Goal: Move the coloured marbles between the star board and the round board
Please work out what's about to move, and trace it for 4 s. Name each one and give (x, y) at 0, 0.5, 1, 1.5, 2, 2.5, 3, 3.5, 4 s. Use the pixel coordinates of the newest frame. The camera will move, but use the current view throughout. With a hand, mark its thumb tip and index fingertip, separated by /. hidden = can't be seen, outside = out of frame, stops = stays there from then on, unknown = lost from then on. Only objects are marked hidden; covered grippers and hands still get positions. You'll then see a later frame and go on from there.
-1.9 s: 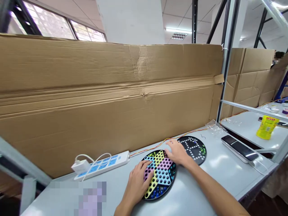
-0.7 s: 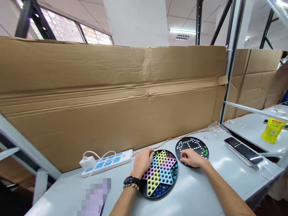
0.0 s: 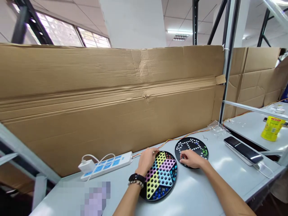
right hand: (181, 162)/(181, 163) (181, 162)/(182, 162) (183, 153)/(183, 156) (196, 141)/(196, 140) (192, 140)/(192, 142) unknown

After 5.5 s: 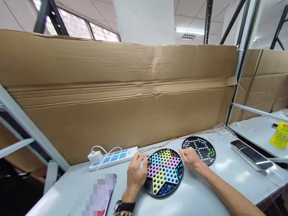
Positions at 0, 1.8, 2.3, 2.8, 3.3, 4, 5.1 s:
left hand: (144, 157)/(149, 157) (85, 172)/(87, 173) (150, 166)/(153, 165) (147, 164)/(148, 167) (149, 164)/(149, 167) (149, 164)/(150, 167) (132, 161)/(138, 161)
right hand: (177, 149)/(186, 159) (149, 156)/(157, 161) (163, 153)/(164, 155) (195, 148)/(200, 150) (199, 144)/(201, 147) (199, 145)/(200, 148) (133, 162)/(145, 171)

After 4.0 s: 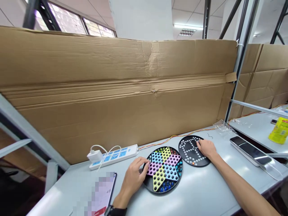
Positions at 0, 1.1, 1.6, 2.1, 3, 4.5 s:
left hand: (148, 162)/(149, 165) (132, 159)/(138, 158) (132, 159)/(138, 159) (131, 161)/(139, 161) (133, 161)/(141, 161) (135, 161)/(143, 161)
right hand: (198, 142)/(200, 145) (132, 160)/(145, 169) (137, 175)/(139, 179) (137, 179)/(141, 179) (186, 150)/(184, 150) (167, 173)/(163, 172)

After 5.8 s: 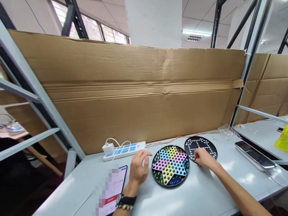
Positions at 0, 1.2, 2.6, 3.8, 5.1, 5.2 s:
round black lid board with printed top: (201, 150) (201, 150) (171, 159) (170, 166) (170, 164) (170, 163)
left hand: (146, 155)/(151, 158) (146, 155)/(152, 159) (149, 154)/(155, 155) (159, 165)/(159, 153) (155, 159)/(154, 160) (155, 157)/(153, 157)
right hand: (200, 161)/(196, 160) (158, 172)/(155, 172) (186, 137)/(185, 143) (174, 163)/(172, 151) (178, 155)/(184, 155) (178, 152)/(184, 152)

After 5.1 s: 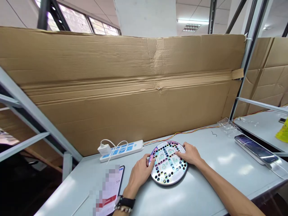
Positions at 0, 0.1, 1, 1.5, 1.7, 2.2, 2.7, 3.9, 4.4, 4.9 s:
round black lid board with printed top: (168, 162) (168, 161) (210, 146) stops
light blue marble: hidden hidden hidden hidden (183, 158) (185, 150) hidden (201, 135) stops
right hand: (176, 152)/(182, 151) (176, 149)/(183, 148) (195, 148)/(194, 148) (184, 160)/(184, 158) (183, 162)/(183, 162) (185, 151)/(187, 153) (188, 148)/(188, 148) (184, 169)/(185, 165) (182, 164)/(183, 165) (201, 143)/(199, 142)

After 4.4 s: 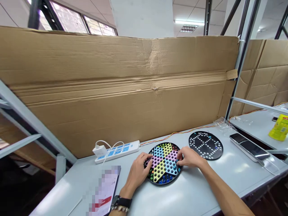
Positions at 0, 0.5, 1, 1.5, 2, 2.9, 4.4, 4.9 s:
right hand: (178, 164)/(179, 165) (197, 143)/(195, 142) (179, 159)/(178, 160) (189, 149)/(187, 149) unknown

